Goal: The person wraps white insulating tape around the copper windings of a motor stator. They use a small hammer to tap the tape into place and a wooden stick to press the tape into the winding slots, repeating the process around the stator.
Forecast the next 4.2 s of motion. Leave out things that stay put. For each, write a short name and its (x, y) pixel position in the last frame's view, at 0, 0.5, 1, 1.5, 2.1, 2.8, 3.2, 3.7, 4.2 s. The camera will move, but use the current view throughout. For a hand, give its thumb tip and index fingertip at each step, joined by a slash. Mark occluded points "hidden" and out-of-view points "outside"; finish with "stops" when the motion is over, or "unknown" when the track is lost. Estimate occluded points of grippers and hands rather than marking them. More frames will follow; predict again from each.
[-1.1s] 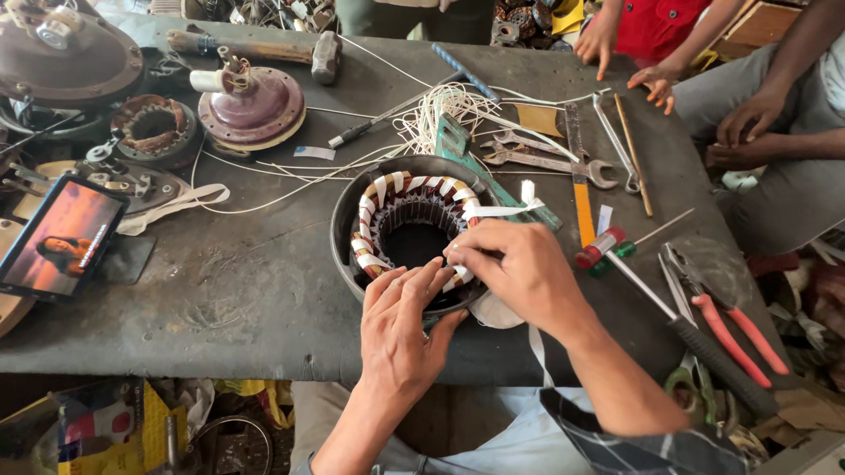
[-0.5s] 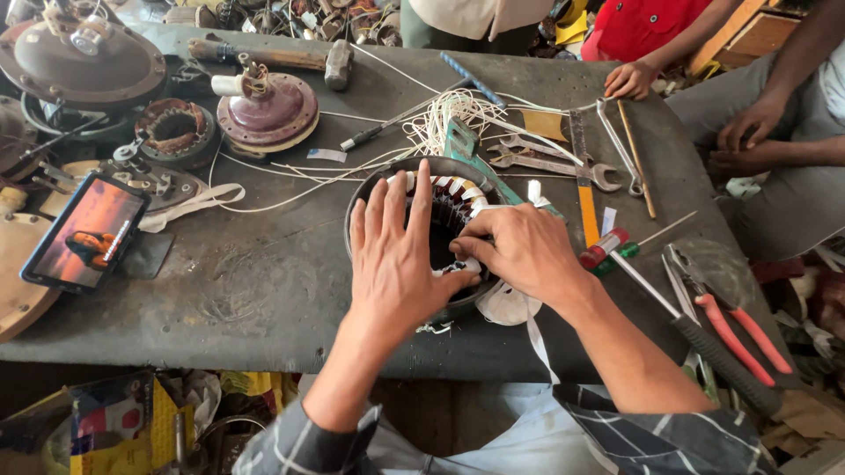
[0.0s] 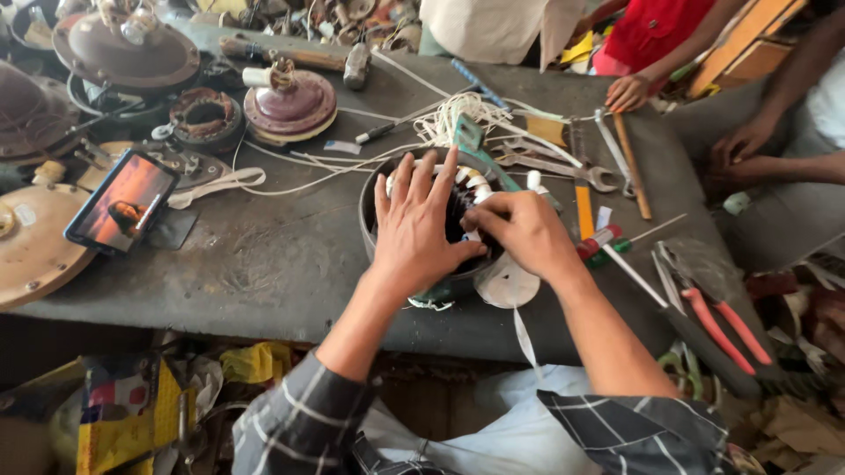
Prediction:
small hammer with red head tips and black grip: (663, 303) (663, 303) (655, 296) (640, 240) (562, 242) (537, 240) (537, 223) (521, 238) (656, 253)
white insulating tape strip: (522, 332) (539, 340) (473, 339) (494, 291) (471, 287) (484, 291) (487, 293) (487, 293) (480, 302)
left hand: (477, 248)/(449, 145) (484, 272)/(500, 237) (479, 278)/(495, 258) (507, 321)/(527, 295) (487, 315)/(488, 297) (493, 306)/(478, 318) (490, 321)/(483, 322) (480, 331)/(483, 325) (489, 323)/(478, 330)
right hand: (471, 217)/(471, 220) (563, 251)/(557, 241) (635, 288)/(637, 263) (620, 245)/(611, 204) (536, 234)/(513, 200) (520, 236)/(487, 205) (517, 222)/(481, 193) (504, 236)/(478, 207) (631, 249)/(631, 203)

